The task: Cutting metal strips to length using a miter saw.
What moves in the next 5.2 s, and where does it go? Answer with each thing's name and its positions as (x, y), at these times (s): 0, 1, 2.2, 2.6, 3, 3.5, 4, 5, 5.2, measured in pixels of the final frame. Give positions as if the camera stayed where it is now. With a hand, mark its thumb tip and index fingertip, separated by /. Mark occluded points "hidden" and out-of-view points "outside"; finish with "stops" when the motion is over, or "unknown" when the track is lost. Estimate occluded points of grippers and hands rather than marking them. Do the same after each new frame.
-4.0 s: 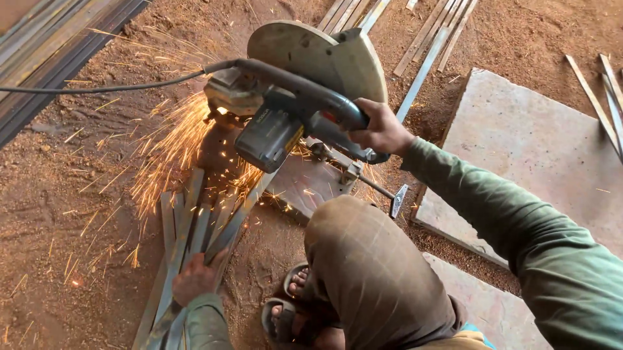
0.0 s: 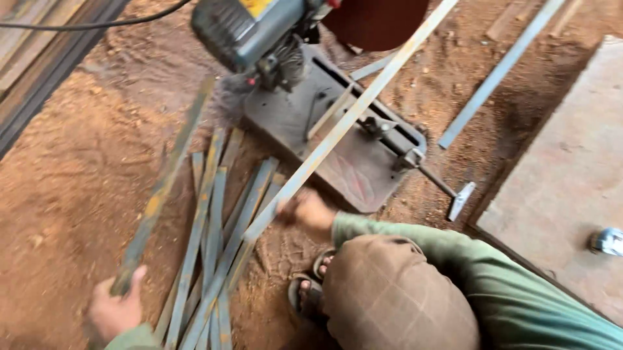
Bosch chop saw: (282, 24) (282, 24) (282, 24) (282, 24) (282, 24) (313, 34) (344, 43) (354, 69) (350, 67)
long steel flat bar: (352, 115) (342, 116) (352, 93) (321, 120) (326, 121) (363, 89) (339, 99) hidden hidden
short rust-spotted steel strip: (164, 185) (259, 219) (269, 213) (235, 255) (231, 245) (240, 236) (236, 231) (229, 232) (229, 231)
left hand: (142, 272)/(122, 289) (259, 230)/(241, 225) (284, 205)/(266, 203) (271, 223)/(254, 236) (251, 239)/(234, 244) (252, 231)/(230, 231) (250, 229)/(229, 235) (244, 231)/(224, 242) (244, 232)/(223, 244)
right hand: (290, 197)/(288, 198) (317, 170)/(302, 161) (319, 165)/(315, 158) (292, 183)/(276, 179) (278, 200)/(265, 196) unknown

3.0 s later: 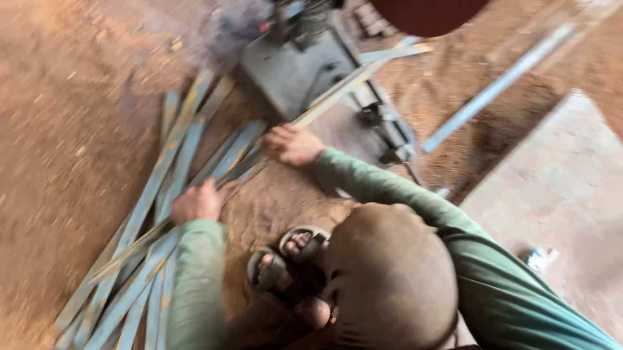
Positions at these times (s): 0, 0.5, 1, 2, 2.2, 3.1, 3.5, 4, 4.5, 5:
Bosch chop saw: (341, 10) (364, 10) (392, 10) (390, 42) (386, 40) (395, 41) (394, 39) (399, 43) (396, 36) (400, 39)
long steel flat bar: (350, 85) (401, 64) (372, 67) hidden hidden outside outside outside outside outside
short rust-spotted steel strip: (214, 190) (225, 183) (222, 176) (216, 175) (216, 174) (235, 161) (238, 156) (238, 160) (227, 171) (227, 167)
left hand: (237, 187)/(214, 190) (241, 179)/(213, 175) (240, 176)/(210, 179) (236, 177)/(205, 185) (235, 177)/(204, 186) (235, 173)/(209, 172) (223, 180)/(219, 164) (236, 173)/(211, 169) (241, 178)/(212, 180) (243, 171)/(213, 175)

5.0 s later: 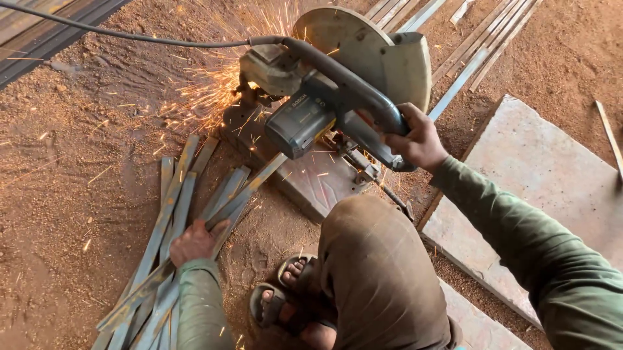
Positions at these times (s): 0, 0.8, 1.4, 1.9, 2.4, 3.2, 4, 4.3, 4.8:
Bosch chop saw: (331, 89) (332, 98) (291, 86) (264, 77) stops
long steel flat bar: (421, 17) (448, 9) (335, 103) (335, 103) (348, 101) (331, 132) (296, 146) (294, 149) (292, 157)
short rust-spotted steel strip: (212, 224) (221, 216) (173, 313) (161, 278) (124, 240) (155, 269) (243, 208) stops
short steel strip with orange rust patches: hidden hidden (193, 295) (169, 270) (172, 287) stops
left hand: (227, 224)/(201, 234) (229, 223)/(204, 233) (167, 331)/(141, 327) outside (116, 337)/outside (156, 292)/(129, 289) (246, 225)/(222, 219) (244, 222)/(222, 225) (242, 223)/(229, 230)

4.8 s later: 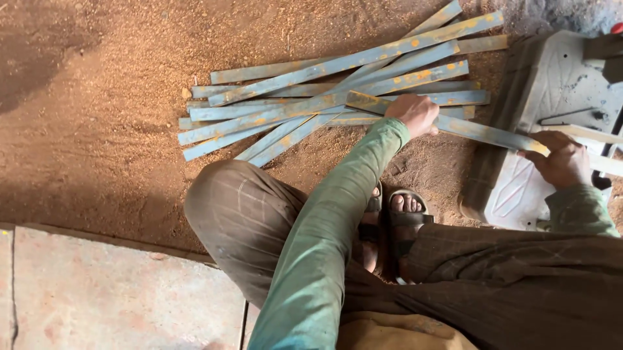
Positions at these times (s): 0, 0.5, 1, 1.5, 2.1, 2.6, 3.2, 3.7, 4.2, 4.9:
Bosch chop saw: (608, 53) (608, 53) (608, 53) (608, 53) (608, 53) (608, 53) outside outside outside (587, 133)
long steel flat bar: (604, 165) (609, 167) outside outside outside outside outside outside outside outside
short rust-spotted steel strip: (448, 123) (448, 124) (420, 127) (408, 108) (410, 118) (426, 117) (414, 108) (406, 105) (404, 105) (426, 113)
left hand: (435, 134)/(419, 124) (437, 136)/(415, 124) (442, 138)/(421, 124) (432, 132)/(403, 116) (418, 128)/(394, 110) (426, 126)/(396, 108) (409, 121)/(378, 100) (410, 119)/(381, 99) (407, 123)/(382, 100) (384, 111)/(395, 107)
right hand: (519, 153)/(535, 138) (518, 155)/(529, 140) (491, 153)/(497, 135) (484, 146)/(486, 137) (474, 137)/(472, 122) unknown

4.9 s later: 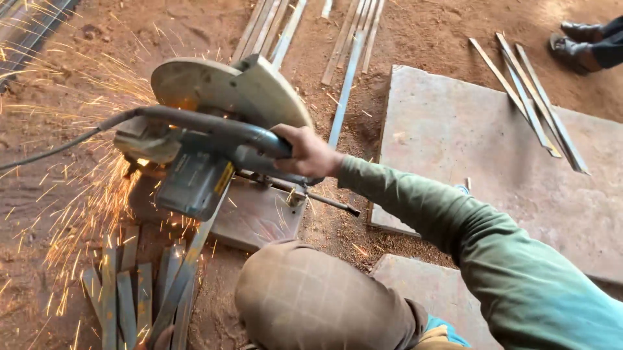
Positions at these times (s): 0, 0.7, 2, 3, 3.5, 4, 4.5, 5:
Bosch chop saw: (224, 141) (231, 137) (229, 141) (224, 157) (195, 153) (160, 148) stops
long steel flat bar: (289, 31) (285, 47) (286, 42) (282, 43) (251, 136) (251, 136) (261, 136) (254, 174)
short rust-spotted steel strip: (185, 272) (169, 314) (171, 309) (183, 276) outside outside outside outside
left hand: (174, 320)/(174, 305) (173, 326)/(154, 343) (175, 327)/(154, 346) (172, 328)/(158, 313) outside outside outside outside
right hand: (278, 165)/(270, 139) (285, 169)/(276, 144) (284, 169)/(277, 144) (294, 184)/(290, 159) unknown

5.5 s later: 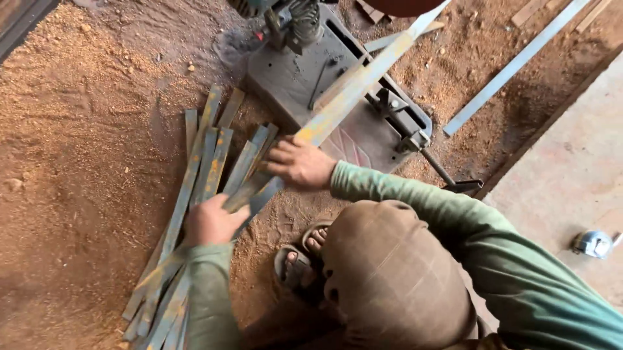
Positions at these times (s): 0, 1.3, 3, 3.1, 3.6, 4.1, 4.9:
Bosch chop saw: (297, 12) (297, 12) (382, 7) (378, 21) (389, 36) (387, 34) (390, 25)
long steel flat bar: (389, 56) (344, 87) (377, 53) (372, 66) hidden hidden hidden
short rust-spotted steel strip: (253, 185) (277, 165) (254, 185) (252, 190) (246, 190) (238, 196) (241, 196)
left hand: (245, 206)/(229, 202) (279, 175)/(271, 182) (248, 198)/(235, 216) (248, 199)/(235, 217) (242, 200)/(229, 215) (244, 199)/(229, 213) (249, 201)/(227, 207)
right hand: (283, 180)/(264, 157) (310, 140)/(303, 127) outside (447, 32)/(448, 25) (450, 77)/(452, 24) (439, 88)/(453, 62) (440, 86)/(458, 64)

